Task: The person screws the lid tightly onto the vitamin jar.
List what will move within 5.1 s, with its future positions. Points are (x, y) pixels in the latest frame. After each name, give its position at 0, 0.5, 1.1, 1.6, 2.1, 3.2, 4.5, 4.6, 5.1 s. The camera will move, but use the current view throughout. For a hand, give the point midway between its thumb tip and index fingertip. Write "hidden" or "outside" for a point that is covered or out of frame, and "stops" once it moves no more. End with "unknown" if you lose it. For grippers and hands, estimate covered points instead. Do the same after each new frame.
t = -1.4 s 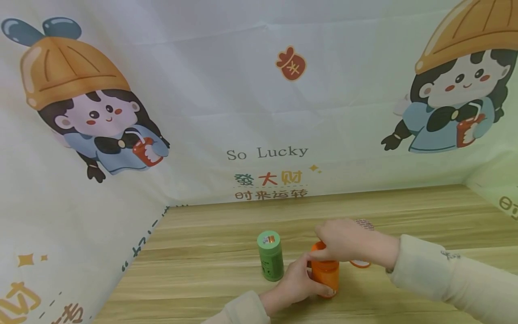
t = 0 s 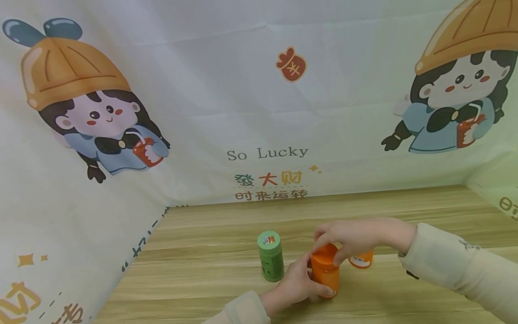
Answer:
slim orange vitamin jar: (326, 278) (326, 278) (326, 278) (326, 278) (326, 278) (327, 280) (322, 262) (320, 260) (318, 257)
orange screw lid: (325, 255) (324, 253) (322, 253) (324, 253) (326, 255) (325, 258) (322, 243) (319, 241) (318, 238)
left hand: (317, 266) (317, 268) (318, 266) (317, 268) (317, 265) (320, 265) (314, 256) (312, 254) (310, 248)
right hand: (313, 254) (309, 250) (308, 245) (306, 246) (312, 255) (308, 254) (387, 223) (397, 230) (407, 245)

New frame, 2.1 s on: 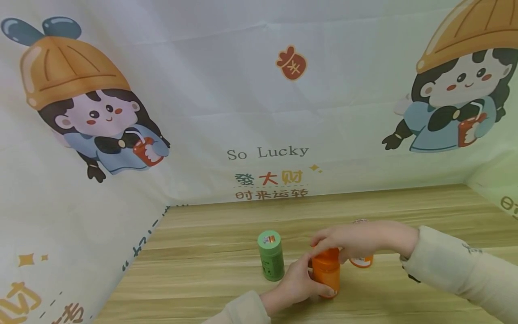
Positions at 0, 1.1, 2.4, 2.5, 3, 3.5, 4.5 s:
slim orange vitamin jar: (326, 277) (327, 279) (323, 262) stops
orange screw lid: (326, 255) (326, 258) (322, 243) (320, 240) stops
wide orange foil-sealed vitamin jar: (362, 259) (362, 259) (362, 259) (362, 259) (362, 259) (362, 259) (367, 242)
left hand: (318, 264) (321, 265) (315, 256) (313, 253) (310, 248) (319, 215) (353, 235)
right hand: (313, 255) (308, 254) (388, 223) (397, 230) (407, 244) stops

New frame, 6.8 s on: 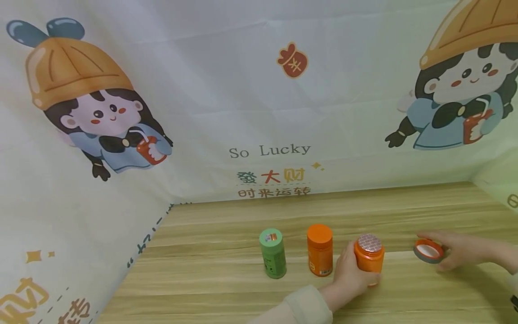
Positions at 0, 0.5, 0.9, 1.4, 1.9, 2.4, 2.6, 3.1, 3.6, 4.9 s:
wide orange foil-sealed vitamin jar: (369, 257) (367, 273) (362, 278) (355, 282) (351, 283) (352, 283) (352, 284) (351, 286) (352, 289) (352, 291)
gray screw lid with orange interior: (429, 251) (428, 251) (426, 250) (413, 247) (384, 257) (378, 261) (375, 261) (360, 264) (354, 266) (348, 264)
left hand: (358, 254) (359, 266) (353, 270) (346, 273) (342, 276) (342, 278) stops
right hand: (410, 244) (409, 246) (404, 245) (389, 242) (362, 252) (356, 255) (353, 254) (341, 260) (336, 266) (328, 256)

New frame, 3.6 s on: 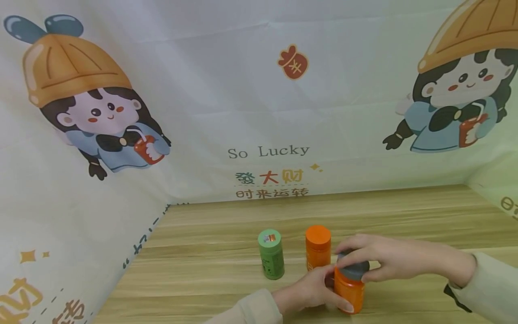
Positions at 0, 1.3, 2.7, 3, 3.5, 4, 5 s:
right hand: (334, 267) (326, 256) (333, 264) (332, 265) (332, 264) (329, 261) (328, 248)

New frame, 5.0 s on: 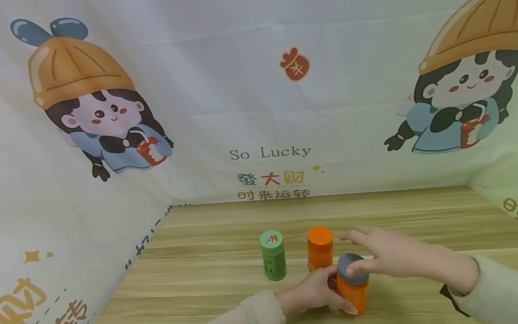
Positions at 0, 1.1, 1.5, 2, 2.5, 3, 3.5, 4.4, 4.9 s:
right hand: (330, 249) (336, 266) (335, 263) (332, 258) (337, 258) (336, 270) (335, 269) (332, 258) (336, 262)

